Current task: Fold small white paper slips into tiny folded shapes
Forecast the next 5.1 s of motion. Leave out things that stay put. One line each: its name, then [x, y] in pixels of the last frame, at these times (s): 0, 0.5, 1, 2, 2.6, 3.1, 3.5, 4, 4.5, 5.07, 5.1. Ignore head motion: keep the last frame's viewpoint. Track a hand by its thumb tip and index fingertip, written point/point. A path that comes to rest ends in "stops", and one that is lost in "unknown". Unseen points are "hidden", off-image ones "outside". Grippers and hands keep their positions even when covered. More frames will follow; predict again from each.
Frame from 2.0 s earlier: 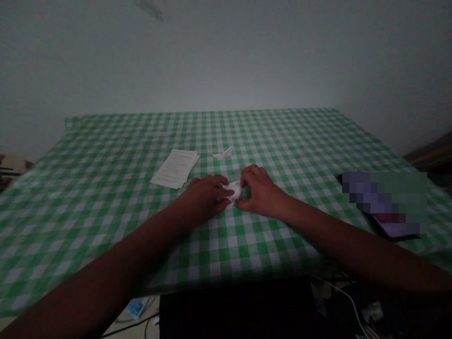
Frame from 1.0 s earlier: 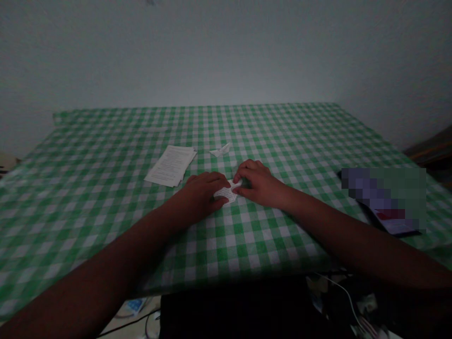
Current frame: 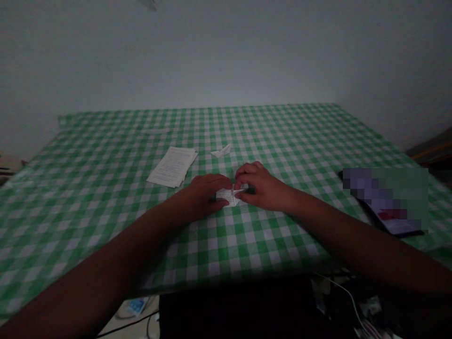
left hand: [226, 204]/[233, 190] [224, 206]/[234, 205] [222, 208]/[235, 207] [222, 210]/[234, 208] [220, 213]/[235, 209] [219, 214]/[235, 210] [219, 214]/[237, 210] [219, 213]/[236, 209] [218, 211]/[231, 205] [220, 204]/[225, 206] [221, 203]/[225, 205]
right hand: [237, 196]/[235, 192] [235, 193]/[237, 192] [235, 193]/[237, 192] [235, 192]/[240, 183] [238, 201]/[237, 187] [250, 185]/[251, 177] [238, 199]/[238, 187] [251, 183]/[246, 177] [241, 204]/[234, 207] [245, 206]/[233, 211] [245, 206]/[233, 210]

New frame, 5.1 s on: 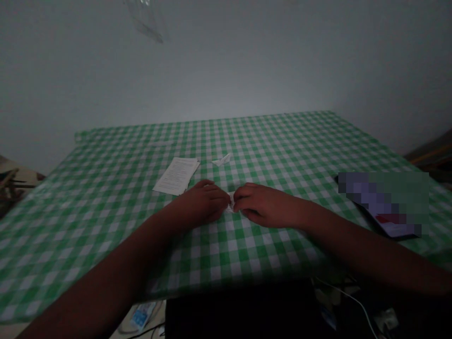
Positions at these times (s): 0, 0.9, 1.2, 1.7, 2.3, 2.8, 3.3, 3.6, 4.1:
left hand: [222, 209]/[227, 211] [233, 200]/[230, 203] [231, 199]/[230, 200] [228, 206]/[230, 207] [230, 206]/[232, 207] [230, 206]/[233, 203] [231, 206]/[234, 203] [231, 205]/[231, 201] [231, 205]/[231, 202]
right hand: [245, 212]/[234, 216] [248, 208]/[233, 215] [247, 210]/[232, 215] [248, 208]/[233, 213] [247, 205]/[234, 210] [238, 205]/[234, 208] [235, 210]/[235, 207] [236, 210]/[233, 203] [235, 211]/[232, 202]

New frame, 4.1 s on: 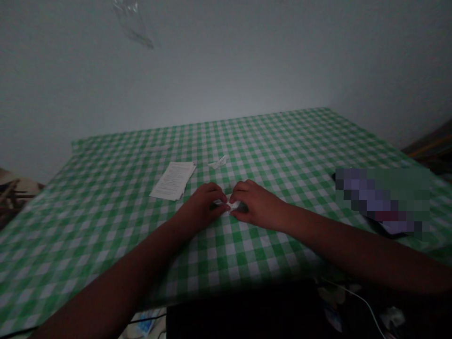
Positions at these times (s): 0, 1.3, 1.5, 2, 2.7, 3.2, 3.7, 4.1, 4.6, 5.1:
small white printed paper slip: [230, 204] [228, 206] [229, 206] [229, 204] [228, 203] [228, 203] [228, 205] [230, 205] [233, 210] [236, 213]
left hand: [228, 208]/[228, 205] [220, 210]/[226, 203] [227, 211]/[226, 205] [217, 206]/[223, 203] [223, 205]/[226, 205] [223, 202]/[225, 206] [223, 206]/[227, 204] [224, 205]/[224, 204] [226, 213]/[229, 213] [226, 215]/[233, 215]
right hand: [233, 214]/[229, 205] [233, 211]/[227, 206] [238, 208]/[229, 209] [246, 202]/[230, 204] [243, 211]/[229, 215] [238, 211]/[226, 212] [243, 207]/[233, 211] [242, 204]/[232, 207] [241, 205]/[234, 211] [244, 197]/[229, 201]

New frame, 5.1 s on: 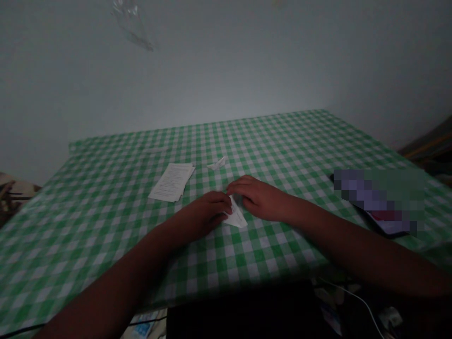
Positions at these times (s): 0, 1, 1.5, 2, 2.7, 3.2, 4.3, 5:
small white printed paper slip: [234, 215] [230, 219] [229, 219] [228, 215] [220, 198] [219, 200] [228, 201] [229, 202]
left hand: [225, 217]/[232, 217] [225, 232]/[231, 221] [221, 222]/[231, 222] [227, 214]/[229, 214] [220, 197]/[218, 195] [215, 201]/[221, 198] [223, 212]/[233, 208] [215, 212]/[226, 214]
right hand: [243, 199]/[228, 202] [238, 228]/[234, 219] [234, 220]/[238, 221] [231, 211]/[234, 212] [228, 221]/[219, 203] [229, 219]/[221, 202] [231, 201]/[227, 198] [231, 211]/[227, 198]

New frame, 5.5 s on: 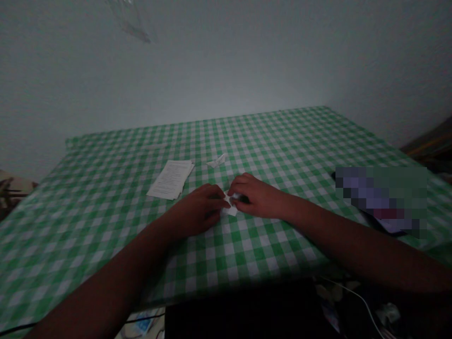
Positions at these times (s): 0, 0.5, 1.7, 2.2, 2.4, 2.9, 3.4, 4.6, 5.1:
left hand: [218, 214]/[232, 210] [215, 215]/[233, 213] [215, 215]/[234, 208] [215, 214]/[235, 209] [216, 214]/[235, 208] [220, 214]/[236, 208] [222, 212]/[234, 206] [230, 221]/[231, 207] [227, 217]/[229, 209]
right hand: [233, 203]/[229, 201] [235, 199]/[238, 193] [241, 187]/[244, 180] [237, 197]/[239, 188] [240, 189]/[245, 182] [239, 187]/[248, 190] [240, 187]/[244, 187] [238, 220]/[230, 210] [233, 215]/[231, 213]

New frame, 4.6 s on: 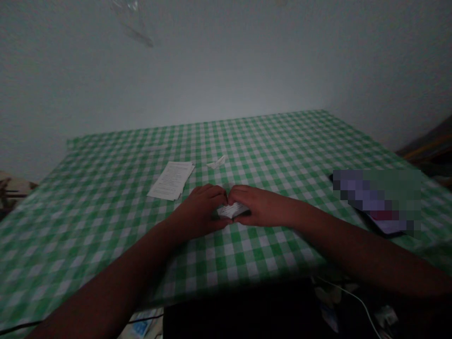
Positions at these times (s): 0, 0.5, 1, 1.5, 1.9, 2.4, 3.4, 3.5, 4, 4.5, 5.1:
small white printed paper slip: [230, 209] [228, 208] [231, 202] [232, 202] [233, 202] [232, 202] [223, 190] stops
left hand: [230, 222]/[231, 208] [227, 218]/[229, 210] [224, 209]/[226, 210] [224, 207]/[221, 212] [222, 208]/[218, 212] [223, 208]/[221, 211] [218, 195]/[214, 199] [218, 196]/[216, 197] [215, 199]/[221, 197] [216, 200]/[220, 200] [211, 198]/[220, 199]
right hand: [238, 220]/[231, 211] [233, 216]/[231, 214] [233, 204]/[236, 206] [244, 205]/[245, 206] [250, 203]/[244, 202] unknown

